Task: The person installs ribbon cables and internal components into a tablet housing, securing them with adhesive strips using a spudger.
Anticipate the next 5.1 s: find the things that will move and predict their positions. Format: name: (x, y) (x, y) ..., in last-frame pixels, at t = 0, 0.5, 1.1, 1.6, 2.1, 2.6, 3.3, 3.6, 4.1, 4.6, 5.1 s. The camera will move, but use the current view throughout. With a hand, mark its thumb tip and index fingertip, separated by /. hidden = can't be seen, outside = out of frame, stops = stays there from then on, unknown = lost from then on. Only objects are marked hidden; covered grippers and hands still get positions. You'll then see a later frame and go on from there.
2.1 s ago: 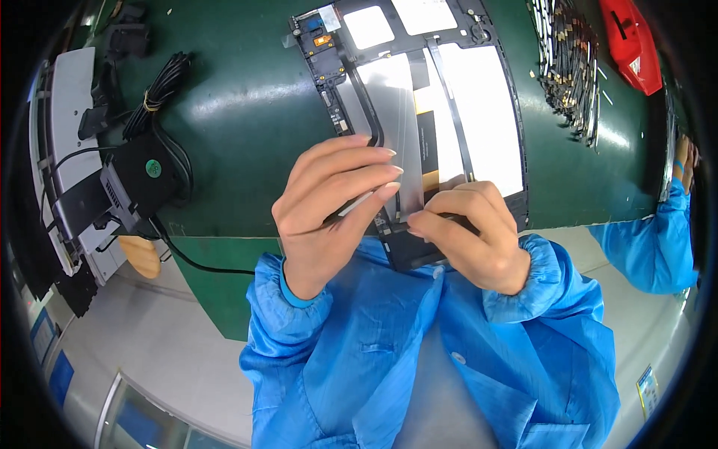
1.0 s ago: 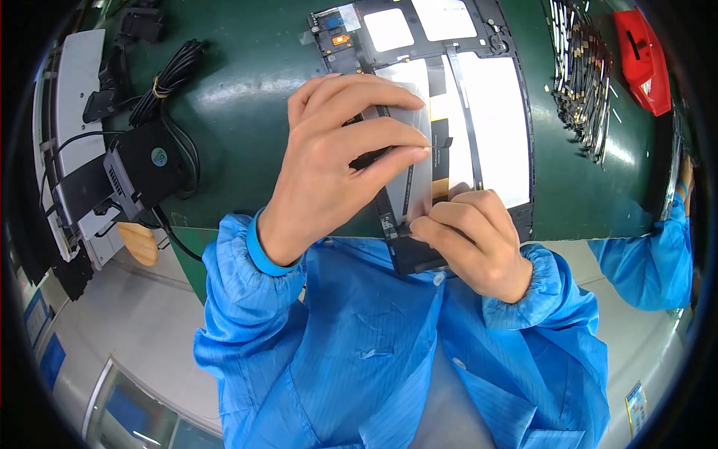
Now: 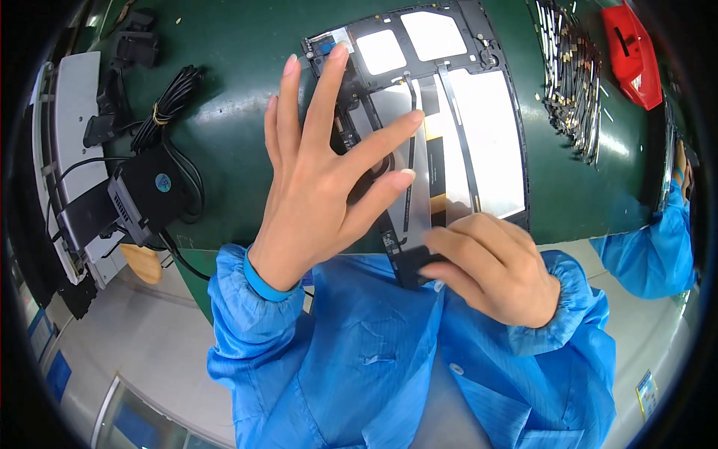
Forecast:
black tablet housing with silver panel: hidden hidden (665, 152) (665, 152) (665, 152) (665, 152) (665, 152) (665, 152) (665, 152) (659, 148) (650, 139)
thin black ribbon cable: (412, 155) (412, 155) (384, 155) hidden hidden hidden hidden hidden hidden hidden hidden
left hand: (397, 171)/(405, 128) (406, 175)/(406, 99) (388, 243)/(325, 188) outside outside outside outside outside (623, 187)/(626, 179) (649, 170)/(639, 129) (648, 137)/(630, 100)
right hand: (429, 276)/(430, 238) (419, 305)/(417, 229) (507, 214)/(521, 149) unknown

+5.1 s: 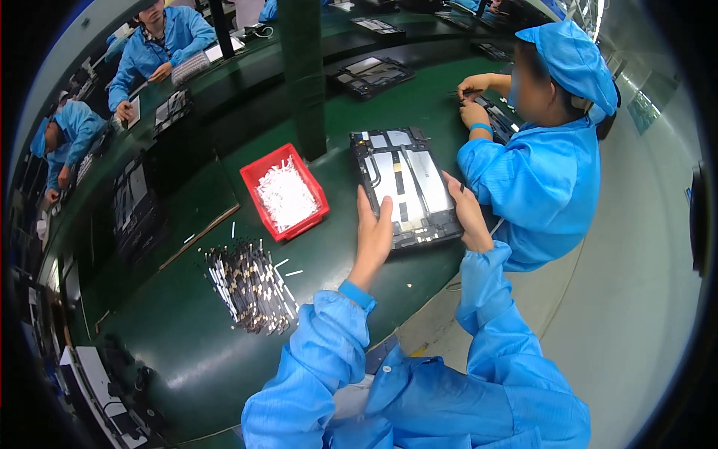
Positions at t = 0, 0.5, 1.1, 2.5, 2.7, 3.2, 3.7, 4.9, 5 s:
black tablet housing with silver panel: (404, 185) (394, 249) (205, 364) (221, 354) stops
thin black ribbon cable: hidden hidden hidden hidden hidden (243, 358) (219, 356) (212, 366) (212, 366)
small black spudger: hidden (498, 297) hidden hidden (260, 416) (253, 392) (239, 397) stops
left hand: (385, 199)/(361, 188) (381, 333)/(319, 269) (209, 418)/(195, 398) (261, 420)/(251, 413) (269, 429)/(260, 421) (236, 440)/(240, 413) (240, 412)/(231, 407) stops
right hand: (450, 180)/(437, 176) (485, 276)/(472, 245) (234, 350)/(226, 334) (243, 419)/(244, 415) (250, 425)/(244, 417) (244, 401)/(241, 395) (238, 401)/(236, 395) (244, 403)/(237, 397) (244, 403)/(236, 397)

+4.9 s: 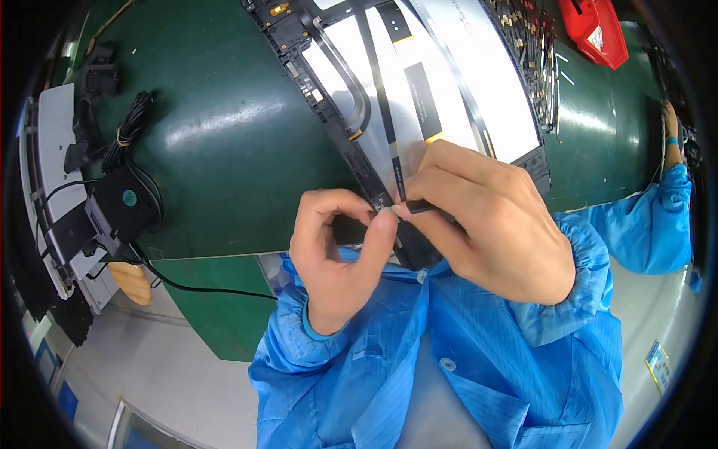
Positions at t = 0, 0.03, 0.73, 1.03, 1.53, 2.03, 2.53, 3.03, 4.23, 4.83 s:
thin black ribbon cable: (385, 107) (387, 107) (390, 253) (412, 284) (430, 283) (364, 162) (344, 175) (403, 116) (396, 115) (390, 92)
small black spudger: (418, 207) (419, 207) (453, 269) (571, 147) (622, 55) (412, 220) (465, 195) (468, 201) hidden hidden
left hand: (389, 222)/(366, 207) (389, 221)/(365, 206) (384, 274)/(380, 255) (377, 234)/(377, 219) (395, 224)/(413, 224) (374, 163)/(356, 149) (381, 157)/(372, 151) (390, 111)/(386, 103) (384, 119)/(380, 102) (424, 167)/(375, 72)
right hand: (425, 213)/(423, 197) (425, 214)/(422, 197) (404, 263)/(406, 245) (447, 270)/(433, 267) (607, 38)/(603, 25) (452, 229)/(438, 200) (451, 224)/(431, 196) (448, 226)/(429, 200) (441, 231)/(428, 210) (452, 274)/(442, 200)

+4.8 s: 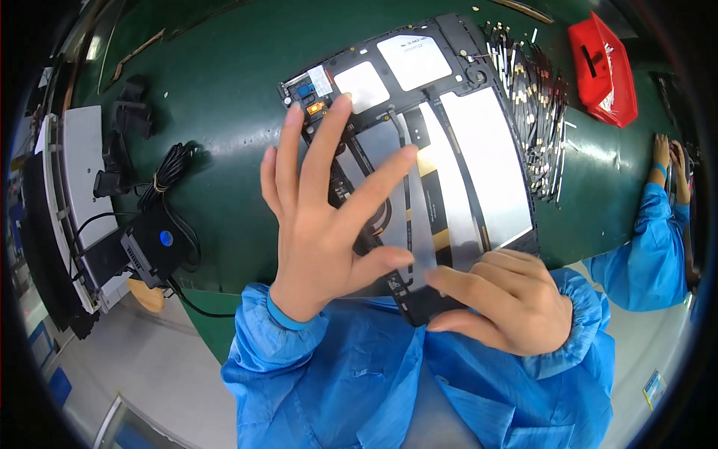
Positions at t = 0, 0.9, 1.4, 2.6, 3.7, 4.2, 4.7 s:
black tablet housing with silver panel: (421, 168) (427, 173) outside outside hidden hidden hidden
thin black ribbon cable: (406, 191) (406, 190) outside hidden hidden hidden hidden
small black spudger: hidden hidden outside (570, 150) (430, 258) (418, 251) (421, 252)
left hand: (425, 266)/(394, 159) (417, 279)/(343, 206) (356, 278)/(308, 197) (362, 245)/(352, 220) (399, 312)/(394, 274) (382, 318)/(403, 291) (389, 289)/(387, 272)
right hand: (440, 334)/(438, 281) (508, 217)/(520, 174) outside (555, 146)/(555, 141) (423, 266)/(426, 257) (418, 254)/(420, 246) (420, 261)/(428, 252)

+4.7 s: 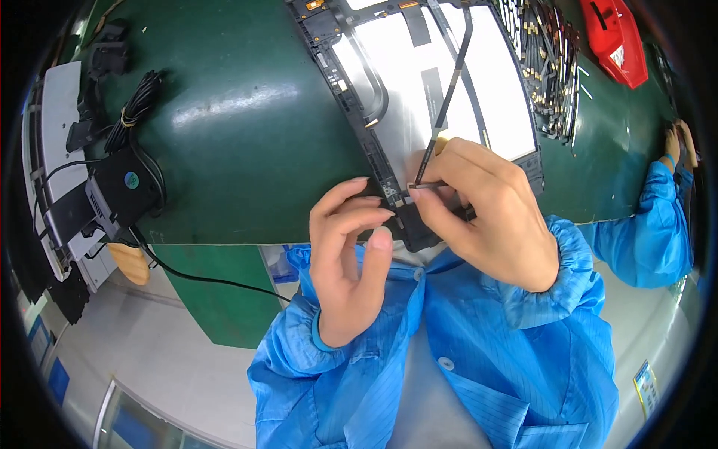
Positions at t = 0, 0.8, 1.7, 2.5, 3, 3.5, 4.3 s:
thin black ribbon cable: (449, 99) (393, 104) (397, 229) (394, 201) (376, 150) (355, 150) (411, 118)
small black spudger: (427, 185) (417, 189) (470, 239) (650, 70) (426, 191) (459, 191) hidden
left hand: (387, 232)/(385, 212) (384, 207)/(373, 187) (387, 249)/(379, 219) (381, 191)/(375, 186) (390, 151)/(381, 136) (389, 148)/(383, 134) (398, 115)/(401, 106)
right hand: (426, 196)/(435, 185) (424, 198)/(421, 182) (412, 233)/(409, 214) (635, 52)/(634, 41) (445, 202)/(438, 178) (445, 214)/(428, 185) (444, 216)/(430, 187)

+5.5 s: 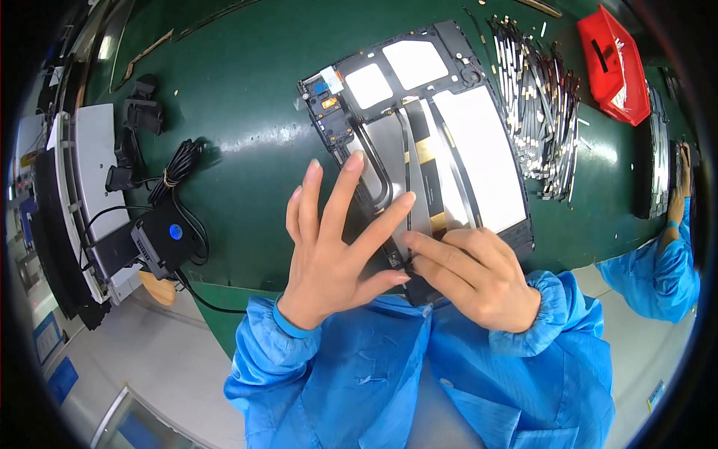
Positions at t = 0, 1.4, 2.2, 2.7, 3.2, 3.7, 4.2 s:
black tablet housing with silver panel: (421, 163) (504, 68) outside stops
stack of black tablet housings: (655, 157) (655, 157) (655, 157) (655, 157) (635, 146) (639, 171) (664, 197)
thin black ribbon cable: (406, 174) (469, 66) hidden hidden hidden hidden hidden
left hand: (411, 265)/(407, 205) (442, 228)/(364, 84) (381, 46)/(376, 25) (559, 178)/(569, 152) (637, 164)/(615, 134) (638, 168)/(615, 129) (596, 282)/(566, 177)
right hand: (436, 278)/(428, 262) (588, 149)/(572, 95) unknown

